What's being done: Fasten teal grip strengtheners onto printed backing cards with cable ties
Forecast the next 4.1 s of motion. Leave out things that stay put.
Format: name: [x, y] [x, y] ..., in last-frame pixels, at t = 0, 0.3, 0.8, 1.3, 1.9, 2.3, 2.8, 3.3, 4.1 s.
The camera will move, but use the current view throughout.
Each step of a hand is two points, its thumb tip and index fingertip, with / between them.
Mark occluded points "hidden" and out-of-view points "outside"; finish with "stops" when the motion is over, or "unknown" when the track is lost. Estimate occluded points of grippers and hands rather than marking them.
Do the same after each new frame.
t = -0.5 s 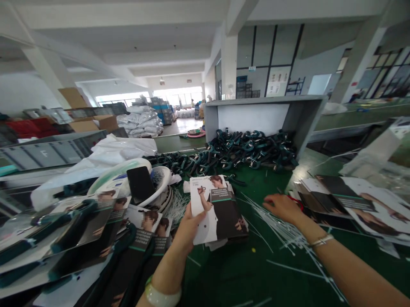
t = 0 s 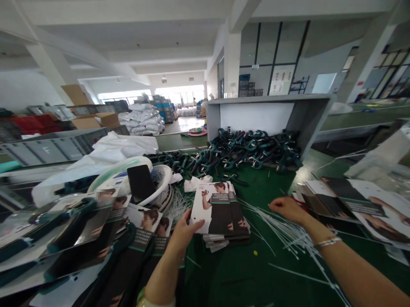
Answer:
printed backing card: [217, 211] [215, 210] [215, 213] [216, 215] [217, 214] [217, 214] [217, 212] [223, 212] [230, 203]
white cable tie: [279, 217] [282, 206] [227, 219] [219, 220] [220, 221] [220, 224] [218, 218] [215, 230] [228, 214]
left hand: [206, 219]/[199, 208] [205, 223]/[197, 215] [202, 227]/[199, 218] [202, 228]/[199, 218] [204, 228]/[199, 217] [196, 220]/[201, 220] [204, 226]/[204, 226] [214, 229]/[216, 229] [225, 207]/[226, 208]
right hand: [268, 205]/[270, 210] [272, 186]/[272, 190] [239, 210]/[234, 211] [231, 208]/[227, 211] [229, 207]/[226, 212] [231, 218]/[228, 222] [231, 236]/[227, 228] [233, 239]/[232, 225] [246, 227]/[243, 215]

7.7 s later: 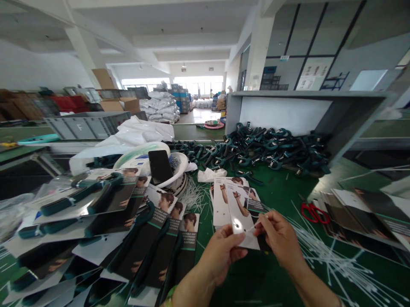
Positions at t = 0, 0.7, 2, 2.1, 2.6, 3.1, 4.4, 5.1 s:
printed backing card: [247, 218] [248, 219] [277, 265] [278, 269] [288, 288] [290, 290] outside outside
white cable tie: [251, 229] [254, 226] [258, 238] [259, 242] [261, 261] [263, 261] [271, 272] [273, 276]
left hand: [245, 232]/[242, 224] [239, 229]/[243, 230] [251, 236]/[247, 241] [254, 241]/[248, 247] [257, 260]/[260, 254] [258, 258]/[261, 252] [264, 264]/[261, 265] [263, 262]/[254, 256]
right hand: [259, 215]/[260, 225] [258, 237]/[260, 247] [258, 243]/[269, 260] [258, 249]/[273, 269] [260, 263]/[276, 281] [263, 261]/[279, 280] [276, 279]/[288, 289] [268, 263]/[282, 281]

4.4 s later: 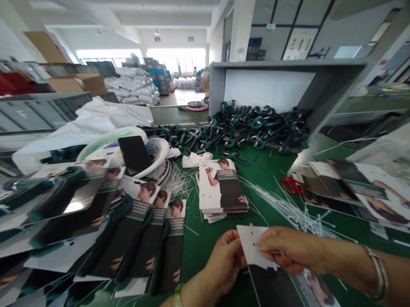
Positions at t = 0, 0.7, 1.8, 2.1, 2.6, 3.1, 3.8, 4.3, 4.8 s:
printed backing card: [282, 271] [279, 270] [280, 270] [282, 271] [280, 272] [284, 274] [221, 179] [223, 179] [223, 184]
white cable tie: [256, 244] [257, 246] [259, 240] [261, 242] [256, 239] [261, 264] [209, 192] [216, 187] [216, 194]
left hand: [249, 238]/[246, 239] [249, 236]/[241, 231] [255, 237]/[245, 235] [257, 240]/[246, 238] [258, 240]/[257, 238] [245, 227]/[255, 237] [203, 183]/[194, 177] [203, 184]/[204, 185] [215, 195]/[213, 184]
right hand: [260, 250]/[271, 257] [253, 237]/[265, 249] [259, 231]/[263, 240] [262, 232]/[264, 240] [272, 235]/[261, 231] [269, 230]/[264, 230] [261, 214]/[257, 208] [250, 164]/[247, 160] [259, 149]/[256, 153]

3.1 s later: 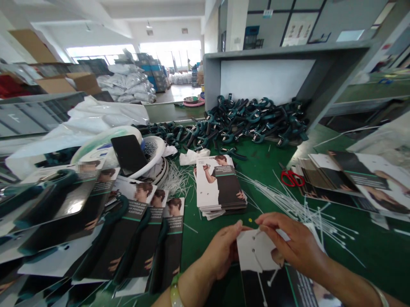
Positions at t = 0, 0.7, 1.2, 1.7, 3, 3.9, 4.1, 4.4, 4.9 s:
printed backing card: [281, 271] [216, 176] [219, 176] [221, 182] stops
white cable tie: [258, 263] [203, 190] [211, 184] [212, 192] [212, 192] hidden hidden hidden hidden
left hand: [242, 224]/[253, 233] [198, 181]/[190, 175] [199, 182]/[200, 182] [212, 192]/[209, 181] [203, 175]/[206, 172] [216, 166]/[219, 164] stops
right hand: [267, 226]/[262, 227] [258, 210]/[254, 204] [248, 159]/[245, 155] [257, 143]/[254, 147] [221, 213]/[213, 193] [224, 181]/[224, 184] [226, 184]/[227, 185] [224, 184]/[226, 187] [223, 184]/[223, 185]

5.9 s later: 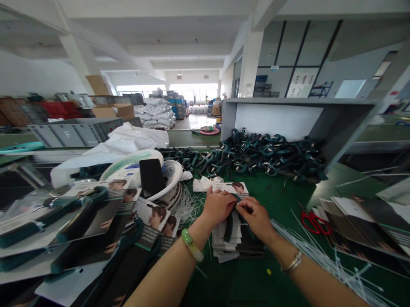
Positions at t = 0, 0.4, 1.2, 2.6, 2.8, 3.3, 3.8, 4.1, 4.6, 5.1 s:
white cable tie: hidden hidden hidden hidden hidden hidden hidden [227, 234] [226, 227] [227, 225]
white cable tie: [236, 203] [238, 203] [238, 203] [236, 204] [230, 206] [230, 208] stops
left hand: [236, 203]/[237, 203] [237, 203]/[238, 203] [236, 202]/[239, 203] [236, 209]/[237, 206] [230, 213]/[228, 204] [239, 212]/[232, 207] [233, 206]/[228, 200] [210, 219]/[208, 217] [218, 225]/[223, 219] [217, 227]/[223, 220]
right hand: [238, 206]/[238, 208] [239, 206]/[239, 209] [238, 206]/[239, 209] [233, 206]/[230, 203] [234, 206]/[231, 208] [240, 220]/[239, 225] [244, 223]/[243, 227] [248, 235]/[244, 235] [227, 224]/[228, 221] [229, 223]/[229, 221]

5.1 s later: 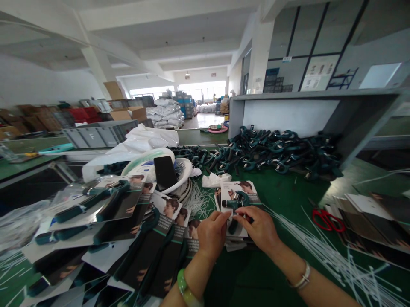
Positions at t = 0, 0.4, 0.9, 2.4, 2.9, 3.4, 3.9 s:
left hand: [225, 219]/[231, 213] [225, 218]/[231, 212] [224, 218]/[231, 212] [235, 216]/[238, 217] [235, 217]/[237, 216] [235, 225]/[233, 218] [227, 217]/[225, 215]
right hand: [235, 215]/[236, 213] [235, 215]/[235, 213] [236, 215]/[236, 213] [237, 220]/[236, 215] [244, 209]/[243, 213] [241, 214]/[235, 208] [236, 218]/[231, 221]

